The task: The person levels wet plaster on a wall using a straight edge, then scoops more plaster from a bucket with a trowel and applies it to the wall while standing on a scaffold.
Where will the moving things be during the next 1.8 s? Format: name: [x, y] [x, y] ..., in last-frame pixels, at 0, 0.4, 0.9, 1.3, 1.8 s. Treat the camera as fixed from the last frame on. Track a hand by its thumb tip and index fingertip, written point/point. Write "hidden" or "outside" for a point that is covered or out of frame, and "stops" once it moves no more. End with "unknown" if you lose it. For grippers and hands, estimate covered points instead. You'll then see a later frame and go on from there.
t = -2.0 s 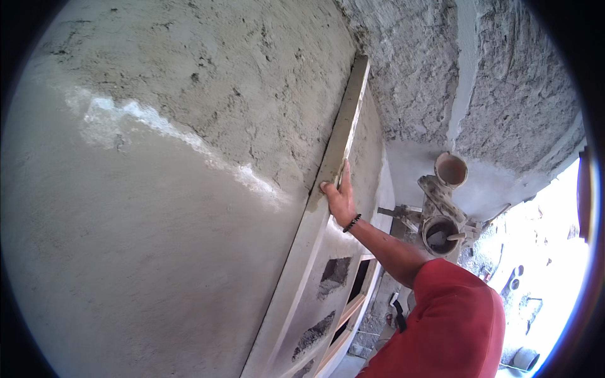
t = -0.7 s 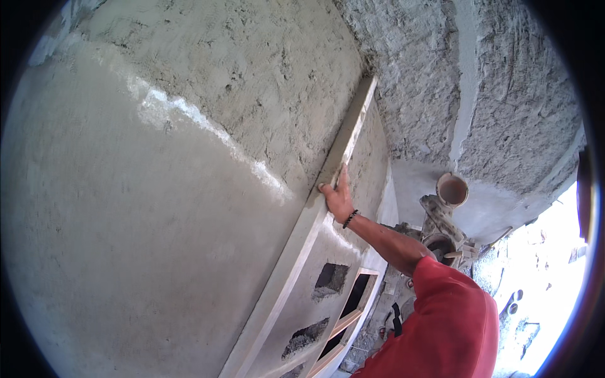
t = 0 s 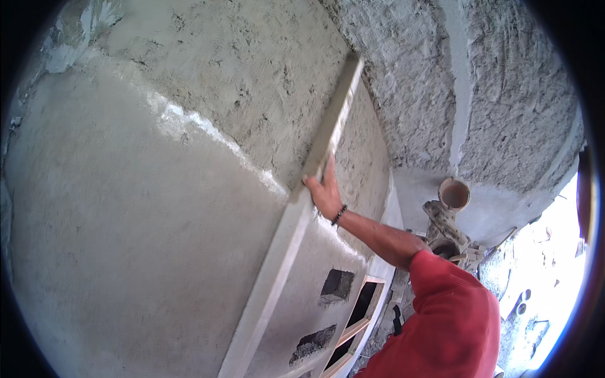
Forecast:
long aluminum straight edge: [271, 272] [201, 274] [232, 269] [168, 254] [114, 265]
right hand: [305, 178]/[331, 152] [205, 120]/[246, 77] [253, 135]/[286, 96] [202, 83]/[244, 48] [168, 87]/[199, 22]

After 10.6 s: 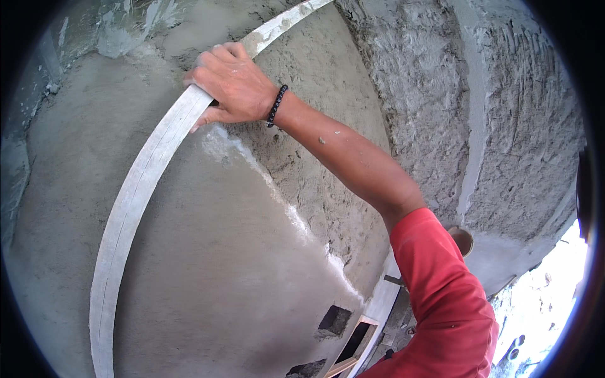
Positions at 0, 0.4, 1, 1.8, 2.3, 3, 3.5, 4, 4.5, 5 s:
long aluminum straight edge: [113, 244] [120, 233] [179, 259] [273, 311] [268, 316] [188, 291] [159, 292] [254, 318] [282, 326] [284, 329]
right hand: [195, 131]/[193, 83] [207, 119]/[203, 76] [251, 168]/[255, 132] [324, 246]/[323, 228] [335, 234]/[326, 220] [252, 171]/[248, 150] [222, 183]/[207, 150] [300, 244]/[295, 223] [324, 263]/[320, 249] [330, 265]/[321, 255]

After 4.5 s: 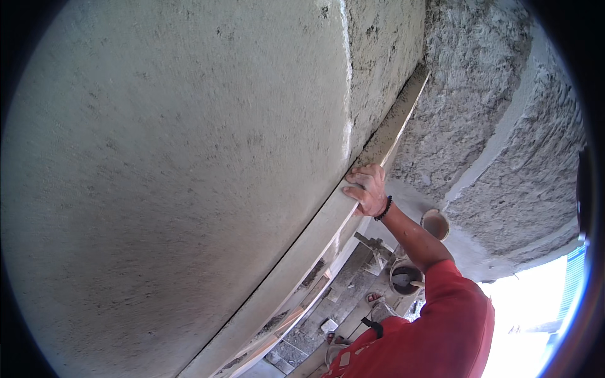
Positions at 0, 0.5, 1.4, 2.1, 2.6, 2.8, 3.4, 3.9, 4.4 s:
long aluminum straight edge: [279, 282] [279, 285] [269, 274] [283, 253] [281, 262] [283, 261] [269, 255] [279, 266] [268, 249]
right hand: [343, 208]/[344, 189] [343, 212]/[339, 196] [345, 202]/[338, 184] [340, 182]/[354, 160] [337, 195]/[348, 175] [339, 197]/[348, 180] [332, 174]/[346, 158] [335, 201]/[346, 183] [330, 180]/[342, 155]

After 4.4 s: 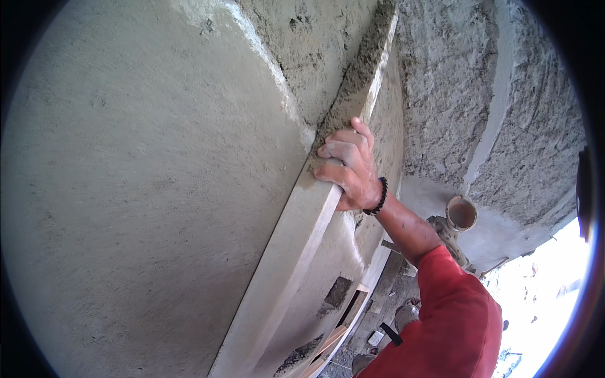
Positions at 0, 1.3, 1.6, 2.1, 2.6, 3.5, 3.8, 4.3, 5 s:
long aluminum straight edge: [269, 283] [263, 304] [179, 249] [195, 257] [131, 233] [113, 228] [134, 241] [172, 315] [158, 324]
right hand: [313, 200]/[316, 170] [315, 202]/[318, 172] [253, 82]/[259, 25] [263, 113]/[264, 61] [215, 32]/outside [235, 14]/outside [262, 26]/outside unknown

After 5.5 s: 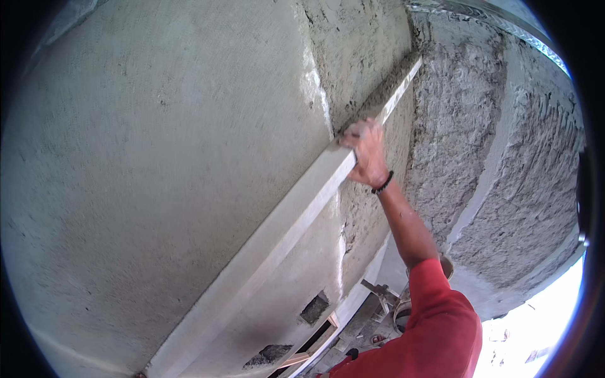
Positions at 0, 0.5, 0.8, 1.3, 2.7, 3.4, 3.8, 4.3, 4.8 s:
long aluminum straight edge: [251, 265] [261, 295] [226, 262] [143, 172] [272, 298] [279, 306] [294, 311] [309, 319] [314, 319]
left hand: outside/[142, 374] outside/[151, 373] [124, 374]/[110, 366] [74, 358]/[68, 358] outside/[158, 376] outside/[169, 374] outside/[204, 375] [252, 373]/[244, 372] [263, 369]/[258, 369]
right hand: [333, 169]/[344, 139] [339, 213]/[345, 193] [327, 158]/[336, 132] [296, 66]/[311, 26] [342, 229]/[346, 209] [356, 221]/[370, 219] [356, 243]/[369, 238] [353, 264]/[366, 257] [351, 275]/[362, 268]

